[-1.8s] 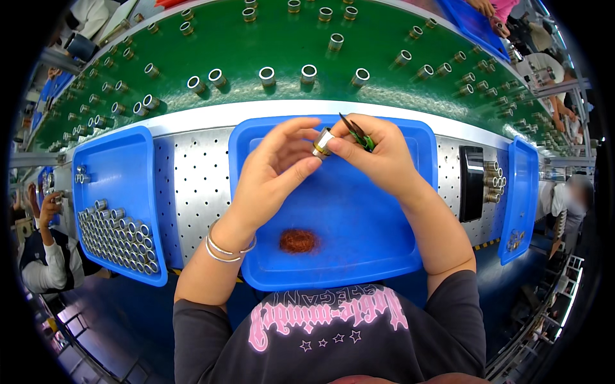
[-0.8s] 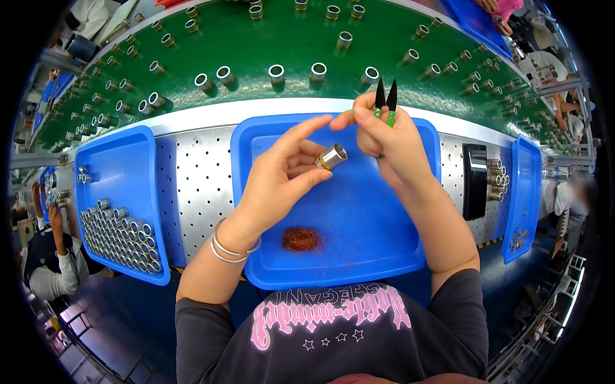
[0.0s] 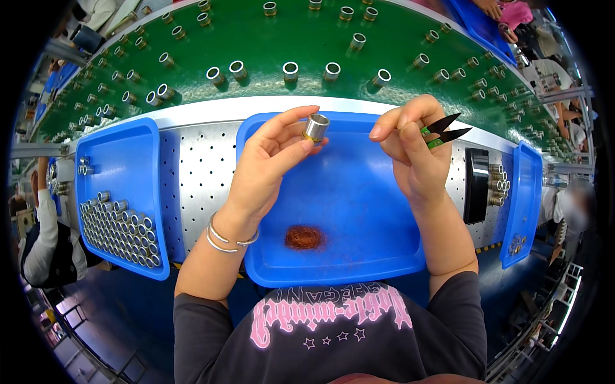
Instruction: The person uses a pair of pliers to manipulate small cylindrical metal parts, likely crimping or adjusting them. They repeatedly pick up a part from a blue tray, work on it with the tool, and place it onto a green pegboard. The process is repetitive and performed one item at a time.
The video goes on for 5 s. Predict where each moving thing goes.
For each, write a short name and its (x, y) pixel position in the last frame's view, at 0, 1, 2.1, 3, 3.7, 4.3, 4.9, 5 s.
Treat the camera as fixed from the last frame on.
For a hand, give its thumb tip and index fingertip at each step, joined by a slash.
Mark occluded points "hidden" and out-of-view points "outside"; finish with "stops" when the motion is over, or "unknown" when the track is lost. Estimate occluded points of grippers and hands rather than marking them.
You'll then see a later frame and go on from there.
green-handled snips: (437, 132) (361, 135) (341, 139) (348, 143) (335, 139) (323, 148) (348, 133) (343, 123)
silver metal cylinder with yellow band: (315, 129) (303, 121) (301, 125) (293, 123) (290, 129) (284, 129) (286, 137) (280, 129)
left hand: (314, 143)/(315, 109) (301, 135)/(300, 103) (302, 145)/(296, 108) (289, 136)/(289, 106) (282, 138)/(288, 113) (287, 148)/(288, 110) (283, 149)/(295, 120) (280, 143)/(289, 115)
right hand: (409, 128)/(405, 122) (343, 139)/(341, 115) (328, 146)/(331, 134) (322, 144)/(324, 130) (322, 144)/(321, 128) (318, 151)/(312, 132) (330, 134)/(328, 115) (326, 131)/(328, 107)

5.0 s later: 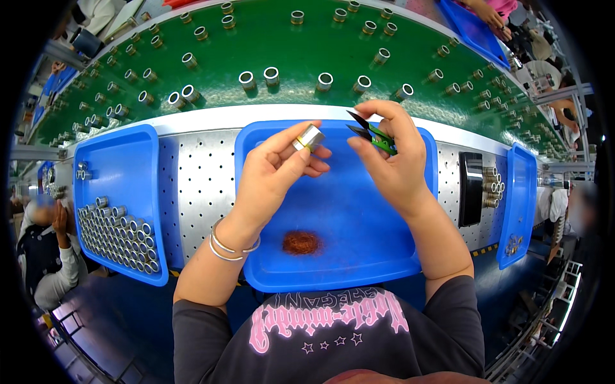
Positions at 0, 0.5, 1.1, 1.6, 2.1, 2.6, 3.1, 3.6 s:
green-handled snips: (373, 134) (351, 147) (361, 149) (367, 149) (396, 127) (438, 81) (372, 116) (366, 120)
silver metal cylinder with yellow band: (308, 138) (313, 132) (325, 133) (334, 134) (381, 124) (434, 82) (472, 93) (472, 93)
left hand: (311, 152)/(317, 124) (317, 149)/(309, 113) unknown
right hand: (355, 142)/(360, 119) (339, 155)/(335, 139) (348, 154)/(342, 139) (354, 152)/(349, 138) (375, 129)/(368, 123) (436, 78)/(436, 76) (366, 124)/(363, 118) (365, 135)/(361, 124)

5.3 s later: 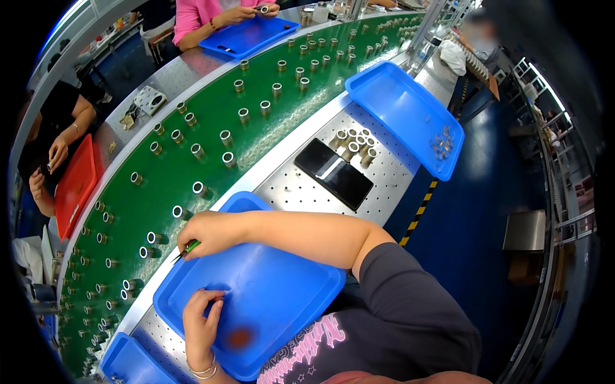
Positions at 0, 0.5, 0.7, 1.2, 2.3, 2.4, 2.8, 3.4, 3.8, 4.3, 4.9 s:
green-handled snips: (187, 250) (190, 250) (192, 252) (202, 227) (199, 249) (200, 248) (198, 251) (196, 252) (197, 252) (191, 205) (260, 132)
silver metal cylinder with yellow band: (229, 159) (229, 159) (229, 159) (229, 159) (229, 159) (229, 159) (229, 159) (229, 159) (229, 159) (229, 159) (253, 135)
left hand: (221, 303)/(221, 296) (223, 302)/(221, 294) (223, 298)/(222, 291) (229, 294)/(233, 294) (225, 296)/(226, 291) (225, 294)/(225, 287) (200, 291)/(211, 285) (198, 306)/(205, 314) (194, 307)/(201, 313) (177, 309)/(186, 312) (187, 303)/(191, 299)
right hand: (191, 260)/(186, 253) (193, 261)/(190, 254) (196, 261)/(192, 255) (196, 243)/(198, 240) (201, 247)/(200, 244) (201, 248)/(200, 246) (194, 250)/(203, 244) (193, 253)/(200, 247) (195, 253)/(201, 246) (181, 213)/(182, 217) (249, 142)/(253, 137)

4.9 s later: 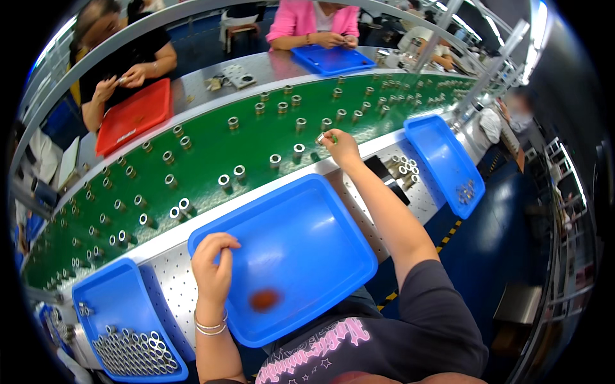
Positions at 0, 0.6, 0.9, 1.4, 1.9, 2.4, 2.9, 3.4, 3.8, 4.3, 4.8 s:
green-handled snips: (332, 137) (257, 212) (256, 223) (253, 215) (262, 206) (261, 183) (270, 181) (284, 164) (290, 181) (244, 227) (245, 223)
silver metal cylinder with yellow band: (321, 139) (232, 230) (230, 230) (224, 226) (225, 225) (239, 230) (241, 231) (232, 227) (233, 230) (220, 224) (225, 224)
left hand: (227, 248)/(235, 245) (241, 242)/(228, 217) (238, 242)/(226, 219) (220, 233)/(216, 213) (224, 233)/(214, 213) (235, 239)/(228, 217) (241, 242)/(235, 220) (233, 237)/(225, 216) (235, 241)/(226, 220) (219, 232)/(212, 215) (223, 233)/(216, 216)
right hand: (321, 141)/(324, 140) (239, 227)/(234, 217) (240, 237)/(236, 231) (240, 233)/(242, 231) (248, 232)/(249, 226) (248, 197)/(250, 202) (254, 195)/(256, 200) (269, 164)/(266, 171) (282, 193)/(279, 196) (243, 235)/(238, 220) (243, 227)/(240, 220)

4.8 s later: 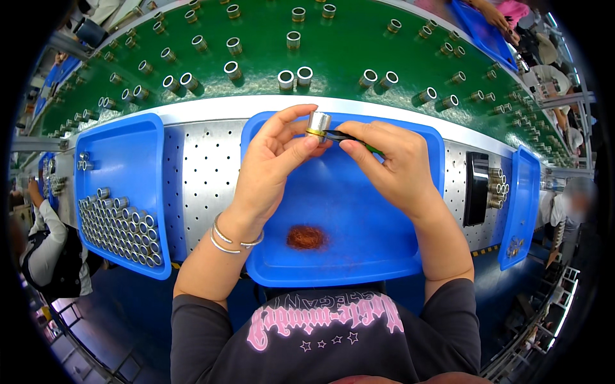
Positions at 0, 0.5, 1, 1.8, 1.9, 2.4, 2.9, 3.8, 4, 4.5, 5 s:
green-handled snips: (353, 140) (353, 142) (346, 151) (373, 133) (373, 134) (376, 145) (392, 151) (357, 143) (360, 143) (367, 145) (398, 128)
silver metal cylinder with yellow band: (318, 125) (319, 127) (320, 129) (323, 130) (323, 131) (320, 130) (326, 137) (317, 126) (320, 125) (325, 128) (378, 127)
left hand: (316, 137)/(313, 108) (319, 141)/(315, 109) (317, 142)/(319, 111) (316, 134)/(323, 113) (315, 134)/(323, 112) (324, 146)/(326, 112) (327, 152)/(336, 117) (322, 146)/(315, 104) (325, 146)/(318, 103) (330, 148)/(325, 105) (343, 181)/(350, 144)
right hand: (346, 144)/(346, 133) (347, 145)/(346, 134) (338, 154)/(339, 138) (348, 135)/(351, 125) (349, 136)/(351, 126) (354, 146)/(352, 132) (367, 144)/(367, 133) (345, 149)/(342, 132) (345, 149)/(346, 134) (351, 148)/(352, 135) (383, 127)/(377, 120)

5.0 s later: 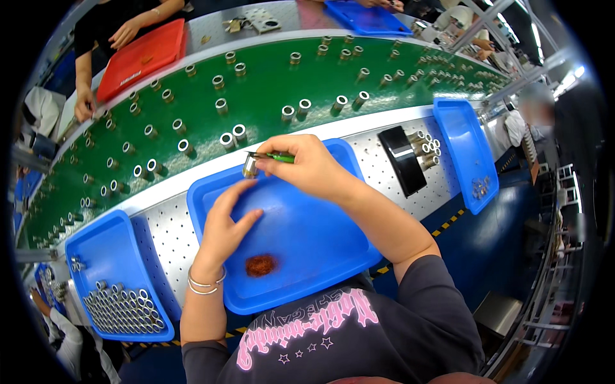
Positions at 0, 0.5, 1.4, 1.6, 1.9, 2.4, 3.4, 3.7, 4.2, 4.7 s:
green-handled snips: (274, 156) (293, 86) (337, 145) (320, 192) (296, 220) (327, 207) (352, 168) (341, 169) (371, 141) (384, 162)
silver metal cylinder with yellow band: (251, 167) (293, 91) (304, 96) stops
silver metal cylinder with yellow band: (361, 99) (361, 99) (308, 162) (294, 211) (288, 209) (280, 205) (288, 211) (290, 212) (288, 210) (292, 214)
left hand: (260, 214)/(253, 184) (273, 218)/(270, 188) (284, 213)/(281, 193) (301, 223)/(291, 192) (298, 226)/(283, 194) (282, 212)/(275, 188) (289, 221)/(283, 197) (292, 223)/(284, 197) stops
right hand: (260, 163)/(257, 158) (294, 90)/(294, 86) (324, 155)/(319, 154) (309, 201)/(302, 199) (297, 220)/(291, 211) (312, 220)/(311, 218) (332, 182)/(330, 185) (319, 183)/(315, 187) (356, 138)/(351, 143) (359, 171)/(340, 167)

